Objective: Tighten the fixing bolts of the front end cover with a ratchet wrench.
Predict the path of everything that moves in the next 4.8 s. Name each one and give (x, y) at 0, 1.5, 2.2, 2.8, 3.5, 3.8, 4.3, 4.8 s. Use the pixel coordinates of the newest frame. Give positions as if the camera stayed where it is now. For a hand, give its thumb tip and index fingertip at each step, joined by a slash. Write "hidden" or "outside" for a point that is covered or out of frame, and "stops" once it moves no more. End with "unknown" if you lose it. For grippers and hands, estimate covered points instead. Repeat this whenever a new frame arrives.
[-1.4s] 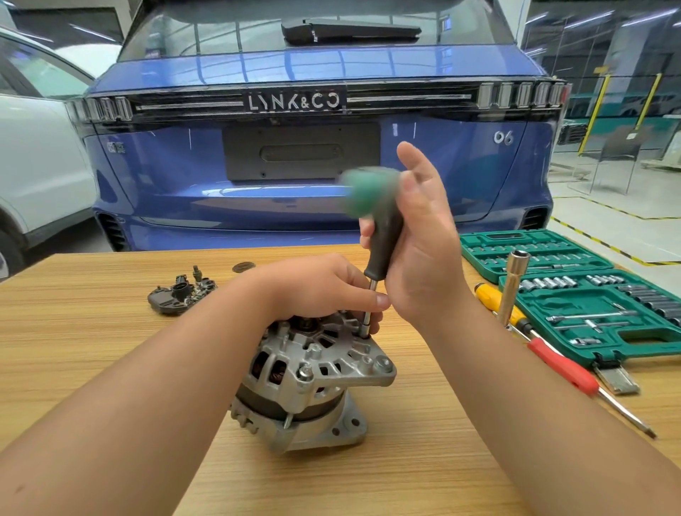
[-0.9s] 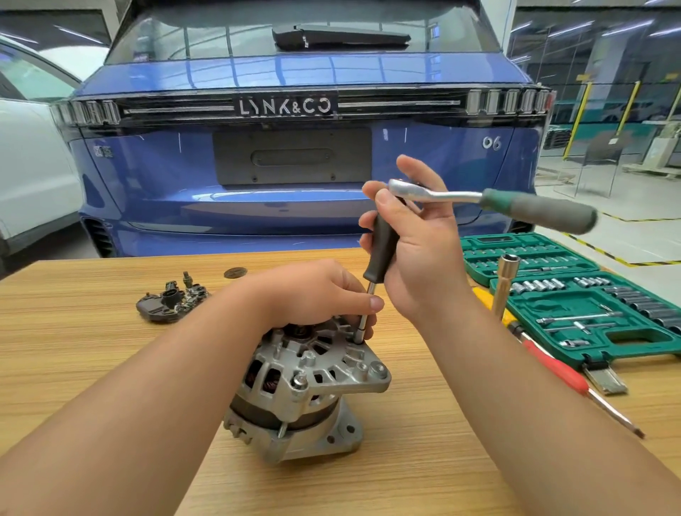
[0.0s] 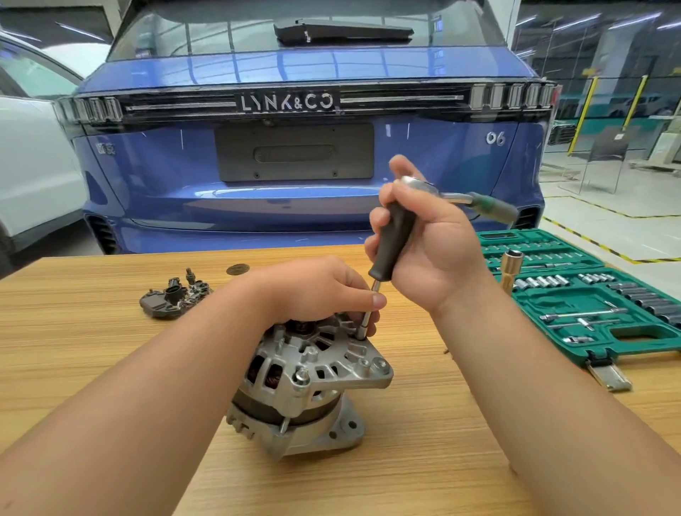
ratchet wrench with green-grey handle and black socket extension: (409, 191) (393, 188) (399, 188) (402, 195) (393, 188) (401, 194) (395, 190) (401, 192)
right hand: (384, 185)/(385, 168) (419, 190)/(381, 151) (373, 191)/(382, 157) (383, 171)/(378, 192) (412, 186)/(379, 148) (385, 171)/(378, 192) (382, 200)/(380, 151) (383, 171)/(378, 187)

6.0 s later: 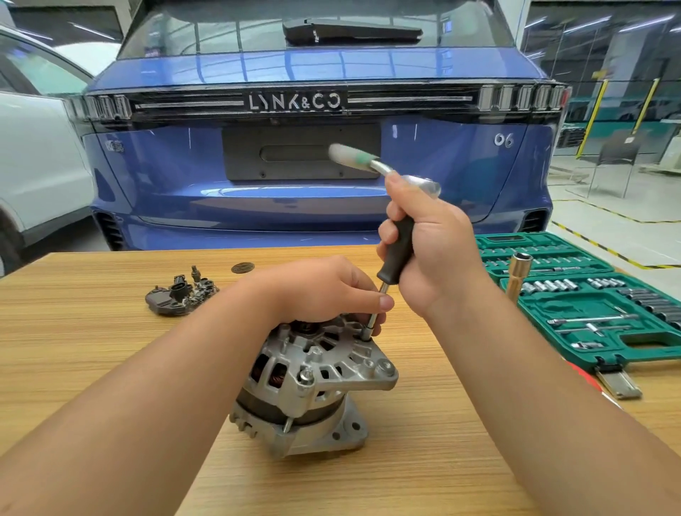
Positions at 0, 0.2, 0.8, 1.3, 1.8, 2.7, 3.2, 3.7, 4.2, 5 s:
ratchet wrench with green-grey handle and black socket extension: (413, 193) (412, 190) (406, 189) (407, 189) (404, 187) (419, 193) (419, 198) (446, 183) (455, 174) (437, 204)
silver alternator: (308, 383) (306, 382) (306, 382) (306, 383) (307, 383) (306, 382) (307, 381) (307, 380) (309, 378) (286, 368)
left hand: (394, 296)/(382, 327) (390, 297)/(380, 326) (391, 295)/(379, 324) (392, 296)/(379, 326) (390, 298)/(380, 326) (393, 298)/(382, 326) (395, 300)/(382, 325) (399, 257)/(382, 313) (380, 286)/(368, 307) (355, 282)/(331, 298)
right hand: (388, 178)/(389, 192) (377, 194)/(393, 166) (429, 176)/(392, 151) (383, 191)/(393, 152) (428, 181)/(390, 147) (395, 178)/(395, 167) (422, 164)/(394, 180) (469, 139)/(422, 166) (475, 133)/(431, 174) (436, 183)/(435, 206)

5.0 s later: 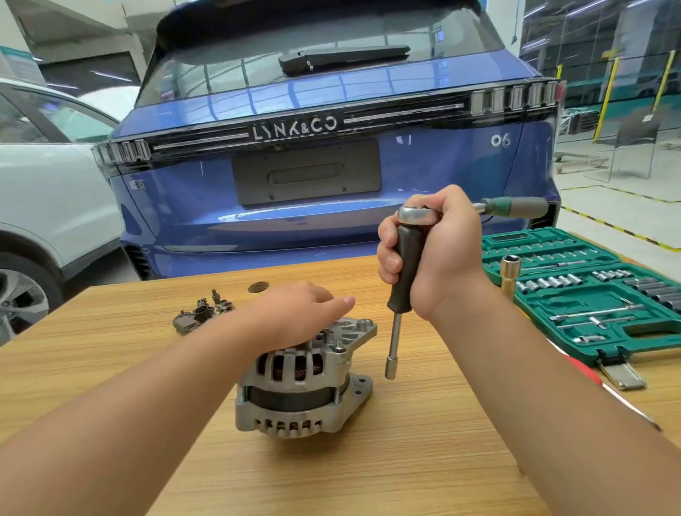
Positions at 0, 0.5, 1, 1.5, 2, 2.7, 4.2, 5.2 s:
ratchet wrench with green-grey handle and black socket extension: (415, 223) (390, 169) (369, 179) (357, 182) (341, 177) (349, 184) (349, 190) (345, 181)
left hand: (355, 295)/(337, 311) (346, 302)/(340, 308) (347, 304)/(341, 308) (347, 307)/(344, 312) (339, 300)/(352, 311) (369, 319)/(364, 331) (357, 325)/(355, 322) (356, 324)/(356, 324)
right hand: (414, 204)/(411, 227) (391, 154)/(375, 169) (368, 165)/(353, 182) (360, 166)/(332, 168) (362, 165)/(320, 137) (335, 159)/(335, 174) (352, 161)/(339, 165) (360, 153)/(327, 146)

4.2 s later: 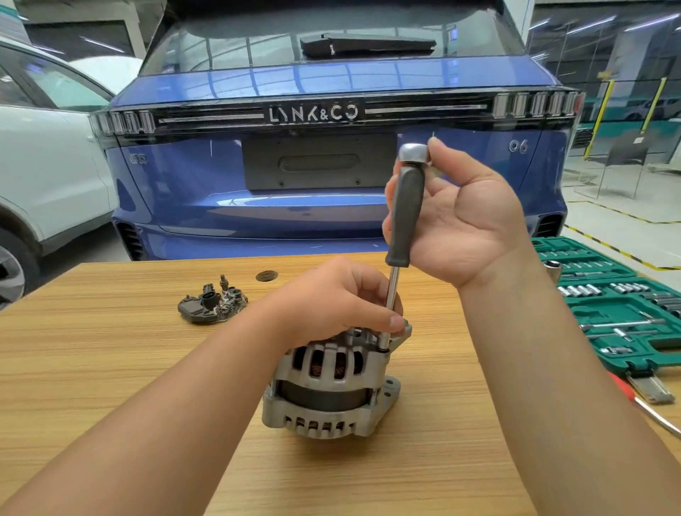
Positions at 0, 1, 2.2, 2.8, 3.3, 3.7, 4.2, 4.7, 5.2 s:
ratchet wrench with green-grey handle and black socket extension: (411, 177) (415, 165) (412, 162) (418, 166) (420, 163) (412, 163) (428, 172) (417, 163) (411, 165)
right hand: (424, 144)/(401, 149) (442, 134)/(396, 125) (429, 139)/(401, 135) (414, 150)/(426, 144) (402, 159)/(404, 131) (458, 151)/(405, 131) (437, 151)/(389, 169) (390, 183)/(407, 135) (444, 154)/(412, 121)

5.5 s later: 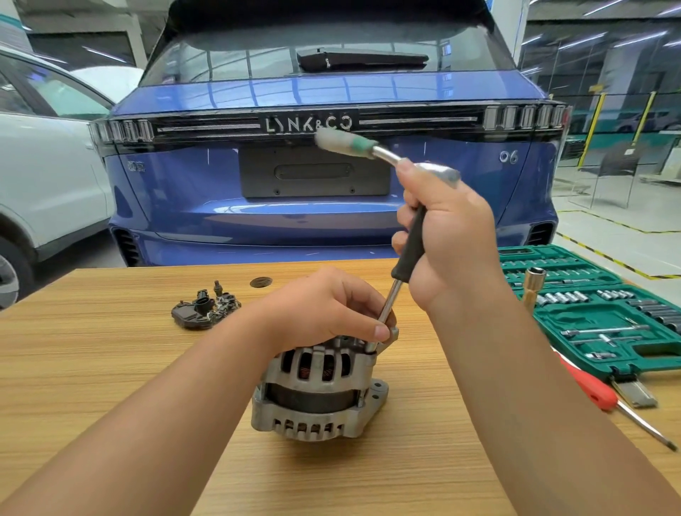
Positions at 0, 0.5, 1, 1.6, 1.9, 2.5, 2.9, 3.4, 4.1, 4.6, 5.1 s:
ratchet wrench with green-grey handle and black socket extension: (430, 181) (419, 178) (397, 179) (404, 189) (393, 175) (429, 182) (408, 190) (395, 179) (425, 191) (411, 192) (395, 180)
right hand: (400, 165)/(404, 176) (396, 173)/(415, 156) (417, 151)/(381, 151) (405, 174)/(381, 170) (371, 195)/(387, 139) (399, 161)/(404, 168) (415, 159)/(395, 174) (437, 171)/(388, 142) (415, 157)/(401, 170) (429, 157)/(402, 174) (395, 171)/(388, 158)

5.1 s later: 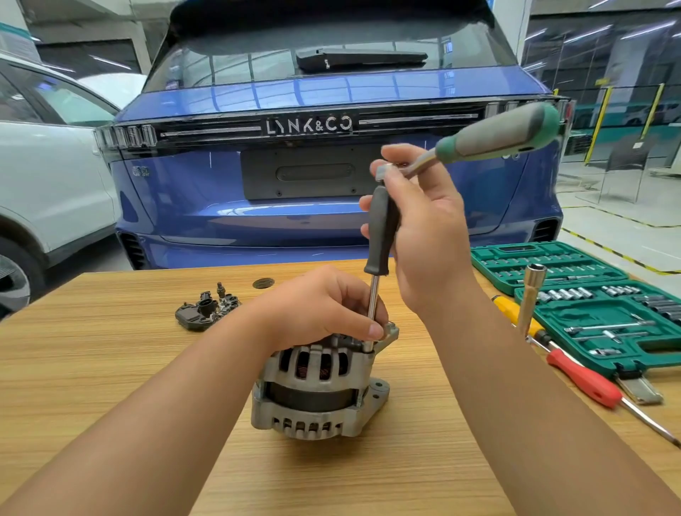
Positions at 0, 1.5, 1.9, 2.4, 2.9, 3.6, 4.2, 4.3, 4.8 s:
ratchet wrench with green-grey handle and black socket extension: (388, 179) (418, 184) (402, 182) (394, 181) (407, 186) (414, 184) (396, 182) (405, 182) (411, 194)
right hand: (388, 170)/(381, 157) (410, 152)/(385, 170) (407, 166)/(362, 178) (395, 157)/(413, 167) (429, 160)/(400, 160) (407, 154)/(398, 161) (392, 161)/(391, 155) (390, 169)/(401, 159) (430, 164)/(372, 166)

